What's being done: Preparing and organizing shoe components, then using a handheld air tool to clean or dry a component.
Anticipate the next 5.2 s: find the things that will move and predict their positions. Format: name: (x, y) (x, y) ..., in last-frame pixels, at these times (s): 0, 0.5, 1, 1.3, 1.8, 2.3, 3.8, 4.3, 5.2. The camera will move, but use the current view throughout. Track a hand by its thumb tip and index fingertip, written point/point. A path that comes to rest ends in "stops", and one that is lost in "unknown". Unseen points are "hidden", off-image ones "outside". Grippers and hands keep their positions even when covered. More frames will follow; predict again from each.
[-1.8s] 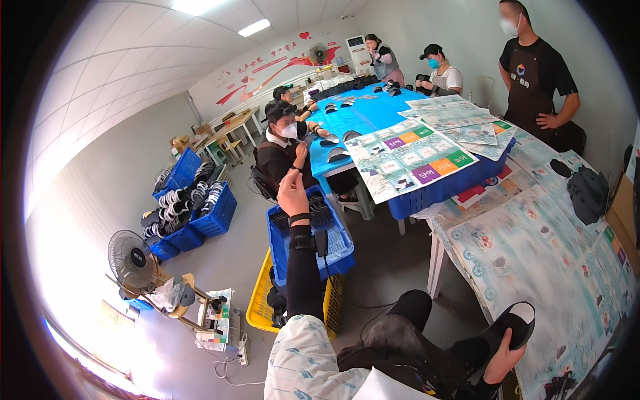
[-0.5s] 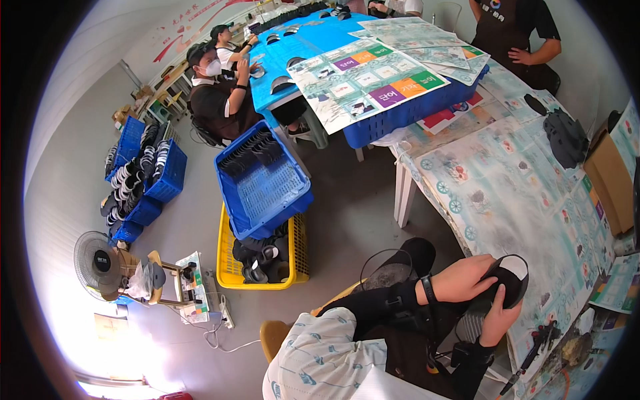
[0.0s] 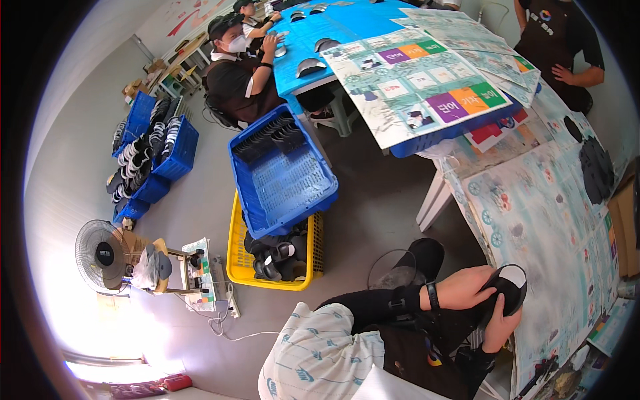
black shoe heel piece with white patch: (507, 288) (496, 274) (500, 279) (502, 284) (498, 279) (474, 271) (534, 274) stops
air spray gun with red knobs: (545, 368) (545, 368) (545, 368) (545, 368) (545, 368) (545, 368) (569, 283) (569, 281) (569, 269)
left hand: (492, 289)/(492, 277) (440, 220)/(422, 175) (330, 175)/(302, 158) (324, 178)/(296, 162) (385, 199)/(383, 177) (469, 272)/(467, 264) (545, 252)/(536, 255) (543, 252)/(535, 254) (547, 257)/(541, 256)
right hand: (503, 292)/(513, 287) (492, 277)/(506, 271) (497, 281)/(508, 275) (500, 285)/(511, 279) (497, 282)/(510, 275) (495, 309)/(509, 298) (560, 306)/(559, 302) (564, 301)/(560, 305) (568, 292)/(567, 292)

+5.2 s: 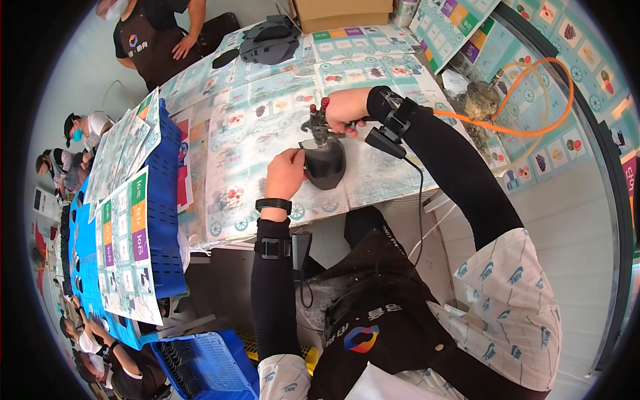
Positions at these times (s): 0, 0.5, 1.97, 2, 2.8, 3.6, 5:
air spray gun with red knobs: (319, 123) (334, 127) (345, 139) (346, 142) (368, 126) (393, 129) (379, 123)
left hand: (302, 149)/(303, 154) (305, 148)/(304, 150) (312, 147)/(307, 148) (313, 147)/(307, 149) (317, 245)/(314, 244) (373, 270)/(368, 274) (304, 188)/(299, 179)
right hand: (345, 126)/(346, 127) (362, 130)/(365, 131) (372, 146)/(376, 146) (374, 150)/(378, 149) (388, 143)/(381, 134) (420, 139)/(417, 137) (397, 138)/(386, 137)

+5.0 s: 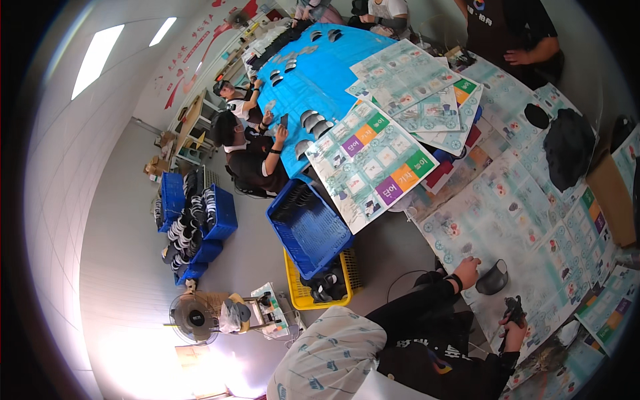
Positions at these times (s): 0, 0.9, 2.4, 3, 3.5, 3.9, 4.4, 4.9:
air spray gun with red knobs: (514, 311) (512, 300) (502, 280) (496, 277) (493, 283) (495, 287) (493, 296) (505, 299)
left hand: (473, 269)/(479, 261) (475, 260)/(478, 257) (477, 257)/(480, 253) (473, 250)/(474, 249) (479, 258)/(477, 257) (482, 260)/(477, 260) (484, 261)/(479, 259) (491, 270)/(485, 266)
right hand: (508, 322)/(510, 314) (507, 312)/(508, 303) (500, 287)/(500, 283) (496, 286)/(497, 278) (494, 296)/(495, 286) (493, 295)/(495, 288) (495, 302)/(492, 295) (503, 307)/(502, 305)

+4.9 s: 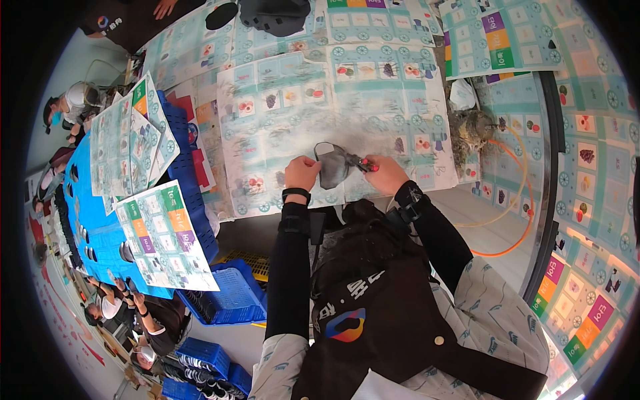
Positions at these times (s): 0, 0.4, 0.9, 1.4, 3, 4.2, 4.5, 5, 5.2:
black shoe heel piece with white patch: (331, 165) (319, 163) (175, 226) (132, 211) (123, 220) stops
air spray gun with red knobs: (359, 163) (350, 178) (394, 157) (393, 178) (350, 187) (388, 199) (371, 189) (339, 167) (336, 167)
left hand: (320, 160)/(312, 163) (314, 164)/(307, 167) (158, 234)/(159, 233) (120, 213)/(120, 208) (298, 281)/(297, 280) (316, 171)/(307, 160) (312, 174)/(296, 170) (316, 178)/(308, 169) (316, 179)/(310, 170)
right hand: (366, 170)/(364, 168) (362, 191)/(361, 186) (400, 169)/(391, 159) (399, 193)/(392, 182) (361, 199)/(358, 192) (393, 212)/(395, 197) (376, 201)/(376, 190) (348, 173)/(346, 168) (344, 172)/(343, 167)

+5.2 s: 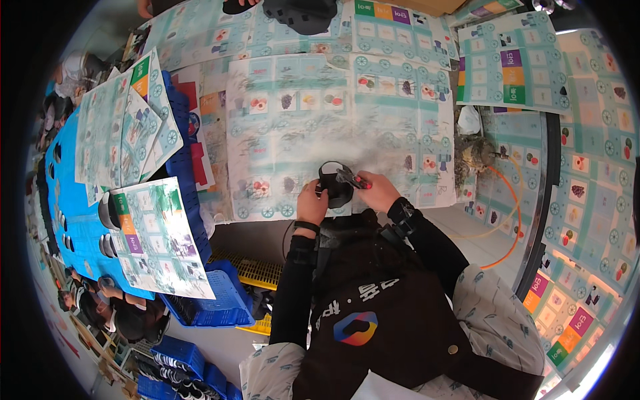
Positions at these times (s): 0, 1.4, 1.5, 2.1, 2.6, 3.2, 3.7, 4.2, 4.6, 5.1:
air spray gun with red knobs: (351, 179) (364, 185) (360, 177) (368, 181) (356, 202) (372, 192) (368, 195) (349, 177) (345, 175) (338, 186)
left hand: (325, 187)/(319, 177) (334, 190)/(326, 178) (334, 189)/(326, 178) (330, 188)/(323, 177) (328, 188)/(322, 177) (335, 187)/(326, 179) (333, 186)/(325, 177) (311, 185)/(311, 179) (304, 183)/(302, 178) (290, 169)/(290, 165)
right hand: (360, 185)/(358, 180) (369, 191)/(369, 185) (367, 187)/(367, 181) (372, 194)/(371, 187) (365, 206)/(362, 198) (376, 200)/(375, 195) (373, 207)/(370, 200) (356, 185)/(353, 179) (350, 183)/(347, 174) (346, 192)/(342, 184)

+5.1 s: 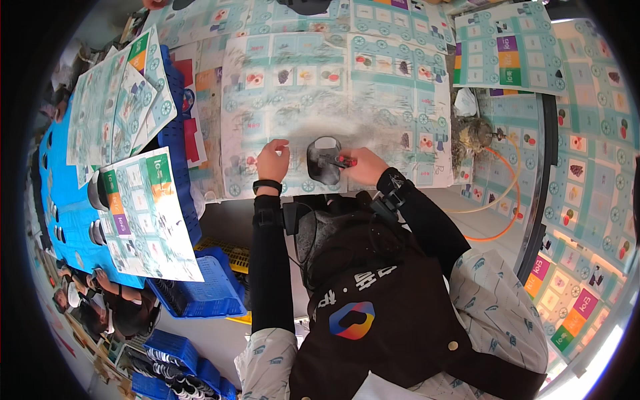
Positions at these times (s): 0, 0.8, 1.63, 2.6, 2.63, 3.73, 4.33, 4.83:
air spray gun with red knobs: (335, 159) (341, 170) (374, 158) (382, 169) (379, 168) (329, 220) (347, 212) (395, 179)
black shoe heel piece with white patch: (323, 161) (326, 161) (330, 155) (113, 190) (111, 195) (111, 189) stops
black shoe heel piece with white patch: hidden hidden hidden hidden hidden (273, 288) (258, 292) (307, 173)
left hand: (285, 145)/(285, 140) (301, 150)/(305, 148) (315, 154)/(307, 153) (97, 198)/(96, 187) (96, 204)/(94, 192) (275, 288)/(277, 297) (258, 297)/(254, 296) (298, 175)/(291, 174)
right hand: (344, 165)/(339, 158) (348, 174)/(343, 166) (376, 168)/(375, 160) (389, 185)/(382, 174) (388, 184)/(381, 173) (338, 232)/(331, 217) (354, 225)/(345, 215) (400, 192)/(397, 185)

